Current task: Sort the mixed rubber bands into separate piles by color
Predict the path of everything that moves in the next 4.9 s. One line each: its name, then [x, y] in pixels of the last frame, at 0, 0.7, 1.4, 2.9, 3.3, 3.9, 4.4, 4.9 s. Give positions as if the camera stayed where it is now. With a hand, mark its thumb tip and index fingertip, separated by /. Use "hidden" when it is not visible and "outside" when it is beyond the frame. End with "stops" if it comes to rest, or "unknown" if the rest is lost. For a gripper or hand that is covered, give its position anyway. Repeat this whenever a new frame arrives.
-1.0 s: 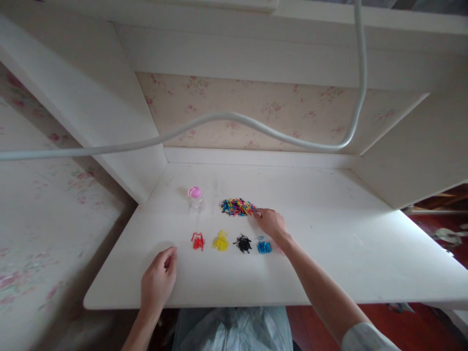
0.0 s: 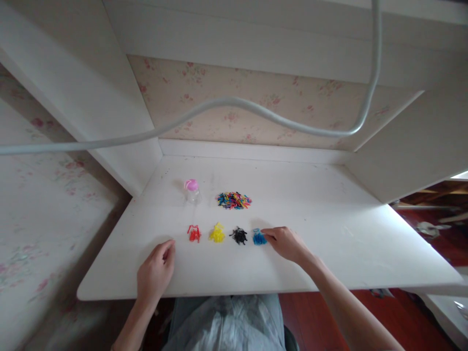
blue rubber band: hidden hidden [221, 202] [255, 226] [261, 231] hidden hidden hidden
left hand: [173, 248]/[173, 243] [175, 247]/[175, 242] [221, 204]/[220, 203] [251, 223]/[250, 227] [259, 228]/[256, 231] [230, 222]/[231, 225] [177, 245]/[178, 243] [179, 247]/[181, 245]
right hand: [268, 235]/[261, 234] [270, 230]/[258, 227] [285, 256]/[279, 248] [285, 255]/[279, 248] [286, 255]/[279, 248] [285, 255]/[279, 249] [247, 216]/[243, 212] [235, 206]/[236, 208]

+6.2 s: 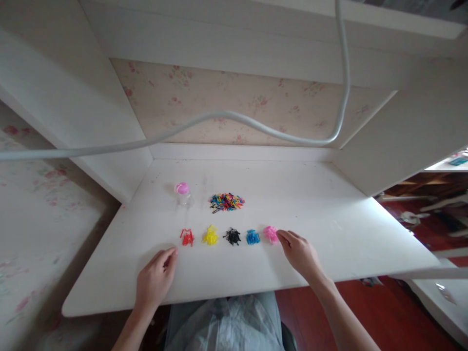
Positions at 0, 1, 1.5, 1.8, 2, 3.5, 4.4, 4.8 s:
left hand: [177, 255]/[177, 252] [237, 214]/[233, 215] [239, 206]/[234, 209] [234, 207]/[232, 210] [232, 205]/[231, 208] [178, 248]/[177, 246] [165, 253]/[165, 251] [165, 254]/[166, 251]
right hand: [280, 236]/[275, 235] [290, 248]/[285, 244] [291, 247]/[286, 244] [291, 247]/[286, 244] [291, 247]/[286, 244] [282, 234]/[278, 234] [232, 205]/[232, 206] [236, 206]/[236, 207]

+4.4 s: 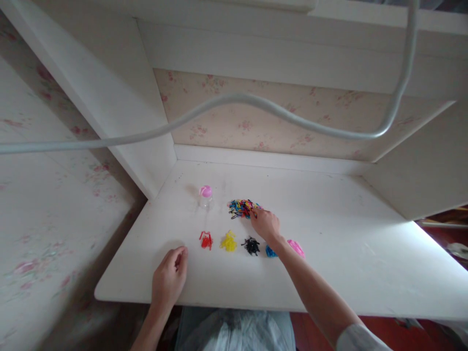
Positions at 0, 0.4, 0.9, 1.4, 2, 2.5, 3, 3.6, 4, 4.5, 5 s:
yellow rubber band: [253, 210] [256, 210] [230, 234] hidden hidden hidden hidden hidden hidden hidden hidden
black rubber band: [234, 216] [234, 216] [234, 216] [234, 216] [233, 216] [236, 218] [250, 237] hidden hidden hidden hidden
blue rubber band: hidden hidden hidden hidden hidden hidden hidden hidden hidden [231, 212] [237, 225]
left hand: [186, 253]/[186, 251] [186, 254]/[187, 251] [187, 253]/[187, 251] [195, 250]/[195, 249] [233, 220]/[232, 218] [236, 221]/[235, 223] [249, 236]/[247, 241] [210, 238]/[210, 237] [193, 251]/[194, 248] stops
right hand: [252, 212]/[252, 213] [257, 213]/[255, 215] [235, 236]/[237, 243] [277, 244]/[273, 246] [311, 265]/[306, 264] [309, 267]/[305, 265] [308, 268]/[304, 265] [296, 256]/[290, 257] [245, 223]/[244, 223] [234, 214]/[236, 218] [238, 226]/[238, 229]

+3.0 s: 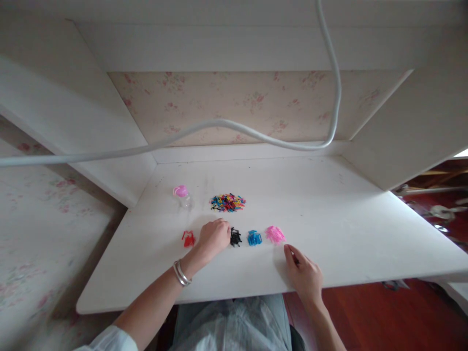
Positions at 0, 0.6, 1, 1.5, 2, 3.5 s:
blue rubber band: hidden hidden hidden [211, 209] [216, 221] hidden
left hand: [228, 229]/[228, 234] [187, 237]/[188, 236] [172, 252]/[174, 249] [171, 250]/[174, 247] [172, 250]/[175, 247] [211, 211]/[212, 210]
right hand: [286, 250]/[285, 249] [271, 242]/[269, 243] [223, 217]/[224, 217] [213, 210]/[217, 213] [217, 221]/[218, 224] [286, 250]/[283, 248]

